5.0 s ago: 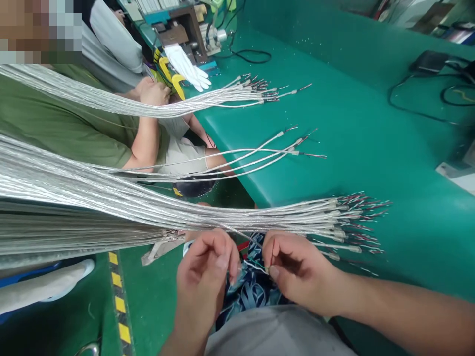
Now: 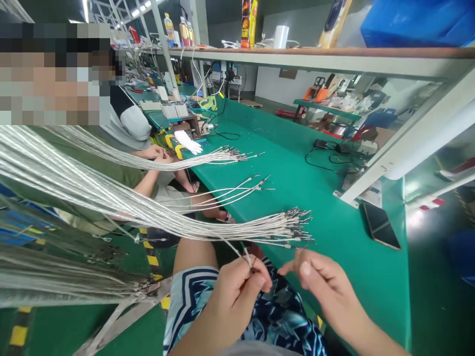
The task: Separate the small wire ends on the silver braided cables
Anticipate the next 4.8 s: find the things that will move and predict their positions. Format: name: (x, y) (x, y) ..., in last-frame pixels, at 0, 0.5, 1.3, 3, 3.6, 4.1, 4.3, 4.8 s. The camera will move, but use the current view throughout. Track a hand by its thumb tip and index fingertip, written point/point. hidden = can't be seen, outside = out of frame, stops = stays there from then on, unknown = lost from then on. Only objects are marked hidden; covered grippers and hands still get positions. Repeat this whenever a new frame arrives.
silver braided cable with small wire ends: (248, 261) (257, 295) (252, 233) (269, 231) (276, 231) (277, 237) (272, 235) (266, 241)
left hand: (261, 269)/(269, 290) (268, 308)/(259, 340) (261, 234)/(266, 254) (272, 231)/(275, 251) (278, 231)/(284, 253) (277, 235)/(277, 262) (274, 233)/(270, 264) (267, 234)/(271, 261)
right hand: (299, 262)/(303, 293) (258, 294)/(265, 299) (273, 229)/(268, 230) (316, 183)/(338, 189) (286, 198)/(282, 202) (276, 230)/(280, 226) (271, 231)/(276, 225) (292, 212)/(303, 205)

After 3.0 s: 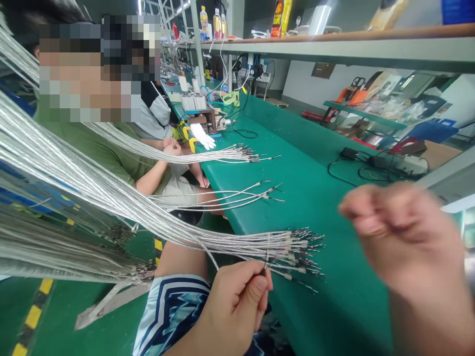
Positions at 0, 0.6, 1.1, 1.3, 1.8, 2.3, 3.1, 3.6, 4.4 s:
silver braided cable with small wire ends: (265, 269) (273, 276) (273, 283) (267, 277) (258, 282) (251, 256) (250, 269) (252, 278) (230, 280)
left hand: (268, 272)/(269, 300) (276, 276)/(280, 307) (274, 279)/(268, 315) (270, 276)/(257, 317) (261, 274)/(260, 312) (254, 261)/(257, 289) (245, 282)/(252, 297) (249, 288)/(247, 319) (232, 287)/(238, 299)
right hand: (346, 220)/(384, 238) (295, 231)/(289, 233) (272, 278)/(280, 271) (267, 272)/(275, 266) (301, 250)/(319, 247) (252, 242)/(255, 257) (246, 260)/(254, 294) (272, 243)/(286, 290) (226, 266)/(236, 303)

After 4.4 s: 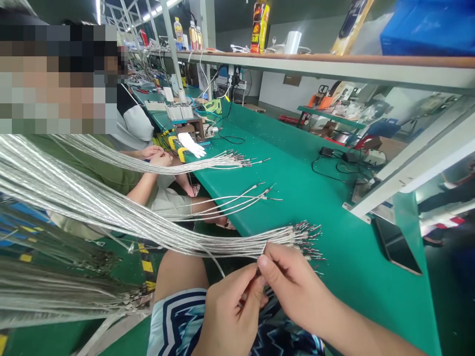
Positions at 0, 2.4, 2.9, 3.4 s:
silver braided cable with small wire ends: (259, 271) (272, 257) (291, 264) hidden
right hand: (258, 258)/(269, 288) (277, 250)/(278, 264) (323, 228)/(329, 251) (273, 252)/(267, 231)

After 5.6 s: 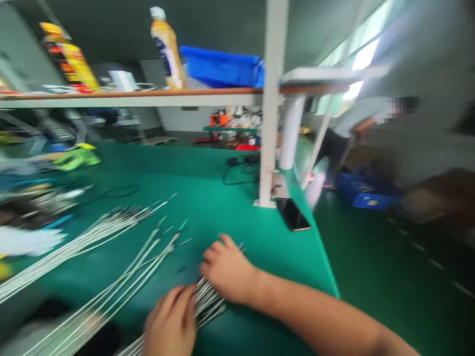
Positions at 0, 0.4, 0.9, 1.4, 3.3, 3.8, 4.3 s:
right hand: (212, 280)/(211, 277) (210, 258)/(207, 264) (189, 273)/(196, 279) (189, 270)/(192, 275) (243, 215)/(251, 219) unknown

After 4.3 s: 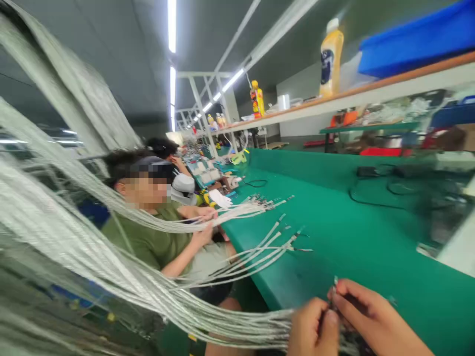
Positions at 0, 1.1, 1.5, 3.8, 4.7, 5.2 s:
right hand: (328, 294)/(332, 308) (334, 297)/(340, 303) (331, 292)/(336, 301) (332, 285)/(342, 297) (335, 300)/(337, 298) (338, 298)/(340, 300)

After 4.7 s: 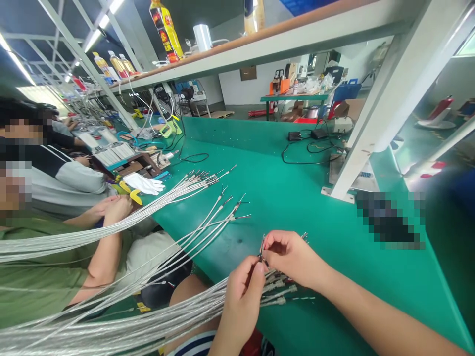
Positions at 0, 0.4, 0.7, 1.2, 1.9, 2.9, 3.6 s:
right hand: (266, 259)/(267, 257) (268, 256)/(270, 257) (269, 254)/(270, 252) (282, 233)/(283, 237) (271, 258)/(268, 265) (288, 217)/(288, 222) (269, 249)/(267, 259)

